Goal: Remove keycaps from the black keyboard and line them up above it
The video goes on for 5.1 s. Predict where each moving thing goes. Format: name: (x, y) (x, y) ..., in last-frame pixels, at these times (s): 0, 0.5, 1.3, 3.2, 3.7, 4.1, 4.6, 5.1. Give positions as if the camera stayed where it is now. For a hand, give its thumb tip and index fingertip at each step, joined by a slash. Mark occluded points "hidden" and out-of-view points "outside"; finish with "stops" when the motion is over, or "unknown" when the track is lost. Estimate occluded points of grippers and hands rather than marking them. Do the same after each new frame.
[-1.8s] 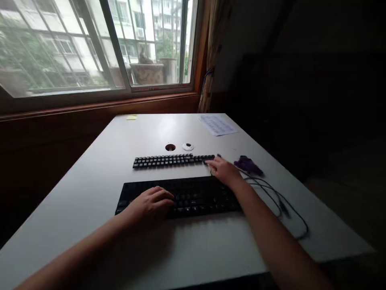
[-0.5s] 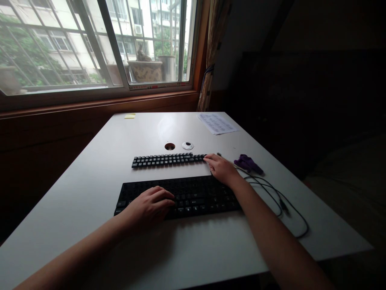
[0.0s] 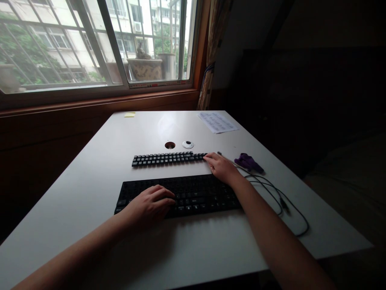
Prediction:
wire keycap puller: hidden hidden hidden (239, 161) (248, 168) (252, 172) (235, 178) (235, 176)
left hand: (169, 207)/(176, 204) (169, 207)/(176, 205) (170, 207)/(177, 205) (169, 207)/(177, 204) (141, 184)/(147, 180) (120, 182)/(123, 179) (123, 187)/(125, 183) (124, 186)/(124, 185)
right hand: (211, 164)/(203, 158) (211, 164)/(202, 158) (210, 164)/(203, 158) (240, 149)/(236, 154) (244, 166)/(241, 172) (250, 166)/(244, 173) (229, 173)/(227, 178) (231, 168)/(230, 178)

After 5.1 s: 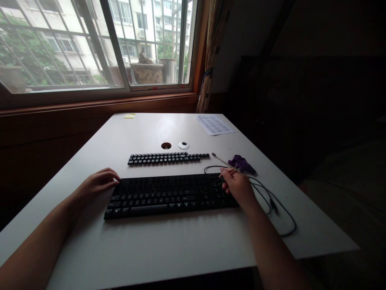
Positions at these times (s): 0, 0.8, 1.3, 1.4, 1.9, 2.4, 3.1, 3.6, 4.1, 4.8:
wire keycap puller: (226, 176) (226, 177) (197, 162) (191, 159) (187, 164) (197, 165) (188, 172) (188, 173) (188, 174) (215, 160)
black keycap: hidden (214, 182) (184, 168) (178, 164) (174, 170) (170, 165) (174, 170) (175, 172) (175, 171) (206, 159)
left hand: (119, 183)/(120, 182) (119, 179)/(121, 176) (169, 177)/(171, 170) (174, 174)/(176, 166) (175, 175)/(175, 170) (170, 167)/(170, 163) (174, 174)/(172, 169) (176, 178)/(172, 171) (174, 173)/(173, 171) (175, 178)/(177, 179)
right hand: (221, 169)/(221, 178) (227, 166)/(224, 175) (200, 152)/(194, 160) (195, 150)/(189, 158) (190, 157)/(184, 164) (202, 155)/(197, 164) (180, 172)/(178, 168) (178, 175)/(177, 171) (179, 175)/(176, 169) (207, 160)/(207, 158)

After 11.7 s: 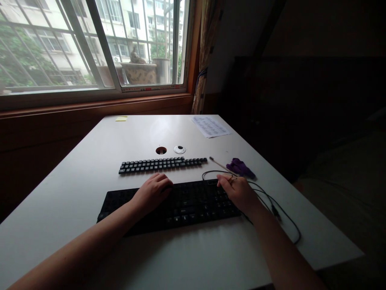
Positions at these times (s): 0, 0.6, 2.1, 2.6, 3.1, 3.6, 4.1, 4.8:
wire keycap puller: (228, 181) (228, 178) (227, 176) (223, 183) (226, 182) (228, 181) (196, 189) (192, 194)
black keycap: hidden hidden hidden hidden hidden (217, 188) (181, 190) (178, 193)
left hand: (170, 188)/(172, 188) (170, 187)/(171, 189) (169, 188)/(171, 189) (168, 187)/(171, 189) (168, 187)/(171, 188) (169, 188)/(172, 188) (179, 198)/(182, 189) (177, 197)/(178, 194)
right hand: (219, 177)/(220, 188) (225, 172)/(222, 184) (220, 171)/(220, 182) (215, 179)/(218, 189) (223, 171)/(222, 183) (227, 170)/(225, 181) (201, 185)/(196, 186) (197, 193)/(190, 191)

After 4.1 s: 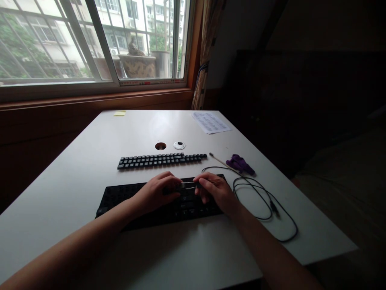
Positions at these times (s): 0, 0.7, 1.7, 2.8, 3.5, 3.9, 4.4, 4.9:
wire keycap puller: (195, 184) (191, 189) (190, 192) (212, 192) (201, 203) (201, 202) (202, 201) (219, 173)
black keycap: (180, 185) (178, 188) (176, 188) (179, 187) (182, 192) (181, 193) (182, 192) (206, 169)
left hand: (178, 193)/(181, 185) (176, 193)/(178, 189) (177, 195)/(176, 190) (177, 192)/(179, 186) (180, 199)/(179, 191) (181, 200)/(176, 192) (181, 199)/(179, 192) (177, 196)/(181, 196)
right hand: (201, 180)/(195, 182) (197, 188)/(190, 186) (198, 194)/(190, 191) (206, 186)/(199, 185) (187, 198)/(183, 190) (187, 197)/(183, 189) (189, 196)/(184, 189) (210, 172)/(208, 168)

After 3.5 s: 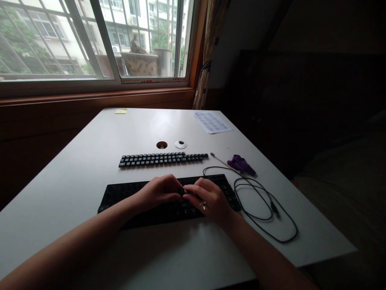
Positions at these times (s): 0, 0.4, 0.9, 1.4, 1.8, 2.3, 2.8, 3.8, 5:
wire keycap puller: (202, 203) (202, 201) (203, 200) (221, 173) (221, 165) (217, 163) (215, 164) stops
black keycap: (183, 192) (182, 192) (184, 191) (207, 169) (210, 164) (208, 162) (207, 163) (205, 160) (204, 159)
left hand: (181, 198)/(180, 190) (182, 199)/(177, 191) (182, 198)/(180, 191) (178, 195)/(182, 195) (178, 196)/(180, 199) (171, 189)/(174, 191) (166, 192)/(171, 192) (170, 191)/(170, 194) (171, 191)/(171, 194)
right hand: (188, 198)/(184, 189) (188, 196)/(184, 189) (190, 195)/(185, 189) (212, 172)/(209, 168) (213, 165)/(212, 164) (210, 163)/(209, 162) (210, 164)/(209, 163) (211, 165)/(206, 162) (211, 165)/(204, 158)

